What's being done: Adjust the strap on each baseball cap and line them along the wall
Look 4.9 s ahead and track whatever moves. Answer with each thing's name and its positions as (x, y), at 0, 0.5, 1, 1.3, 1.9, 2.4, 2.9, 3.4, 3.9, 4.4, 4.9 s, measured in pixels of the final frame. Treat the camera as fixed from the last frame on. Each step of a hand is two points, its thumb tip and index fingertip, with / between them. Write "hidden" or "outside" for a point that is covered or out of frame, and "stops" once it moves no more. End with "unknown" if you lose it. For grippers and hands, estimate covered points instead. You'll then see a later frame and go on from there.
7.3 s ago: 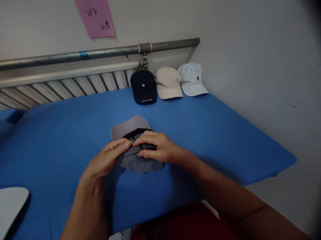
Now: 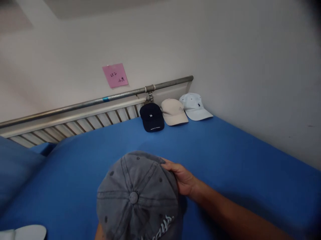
gray Always baseball cap: (140, 200) (146, 205) (155, 186) (158, 182) (137, 174) (127, 169) (127, 156) (128, 122) (132, 126) stops
right hand: (161, 166)/(152, 162) (164, 156)/(161, 160) (168, 146)/(168, 147) (168, 146)/(167, 145) (160, 153)/(156, 158) (150, 174)/(148, 171) (142, 153)/(140, 151) (132, 125)/(137, 125) (139, 134)/(141, 130) (133, 145)/(129, 140) (141, 165)/(136, 166)

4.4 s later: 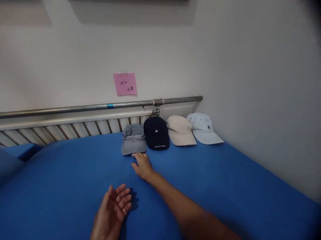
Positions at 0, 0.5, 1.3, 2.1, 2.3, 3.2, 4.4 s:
white CK baseball cap: outside outside outside (163, 160) (156, 189) (146, 197) (150, 202)
left hand: (117, 188)/(124, 185) (110, 188)/(116, 188) outside (139, 195)/(139, 184) (133, 183)/(130, 177) (138, 222)/(143, 210) (134, 212)/(132, 211)
right hand: (132, 164)/(129, 157) (140, 196)/(133, 196) (138, 217)/(134, 217) (187, 187)/(177, 177) (178, 189)/(173, 188) (165, 196)/(164, 195) (156, 192)/(150, 189)

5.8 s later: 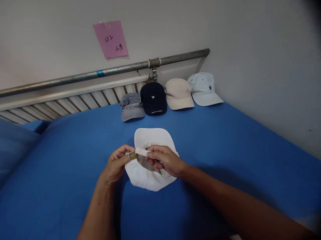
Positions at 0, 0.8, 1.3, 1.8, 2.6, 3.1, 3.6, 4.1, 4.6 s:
left hand: (135, 154)/(135, 153) (133, 154)/(134, 153) (135, 155)/(136, 155) (137, 156)/(136, 156) (138, 156)/(137, 155) (139, 154)/(137, 154) (139, 157)/(138, 157) (140, 156)/(139, 156) (142, 160)/(142, 159)
right hand: (146, 153)/(148, 158) (147, 156)/(148, 161) (147, 158)/(148, 162) (147, 158)/(148, 162) (145, 158)/(146, 162) (145, 156)/(146, 161) (145, 159)/(145, 161) (147, 158)/(148, 161) (148, 161)/(148, 163)

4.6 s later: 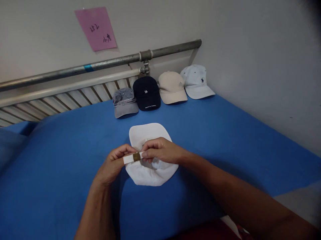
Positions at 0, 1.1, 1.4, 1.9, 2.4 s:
left hand: (136, 155)/(136, 154) (136, 158)/(134, 153) (137, 157)/(137, 153) (139, 165)/(140, 166) (141, 167)/(141, 168)
right hand: (143, 155)/(143, 157) (144, 157)/(146, 160) (140, 162)/(146, 163) (141, 163)/(143, 163) (140, 163)/(146, 165)

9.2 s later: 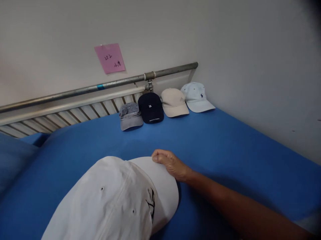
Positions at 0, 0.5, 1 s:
white CK baseball cap: (115, 200) (116, 200) (134, 154)
right hand: (153, 158)/(154, 162) (153, 157)/(155, 161) (157, 147)/(154, 149)

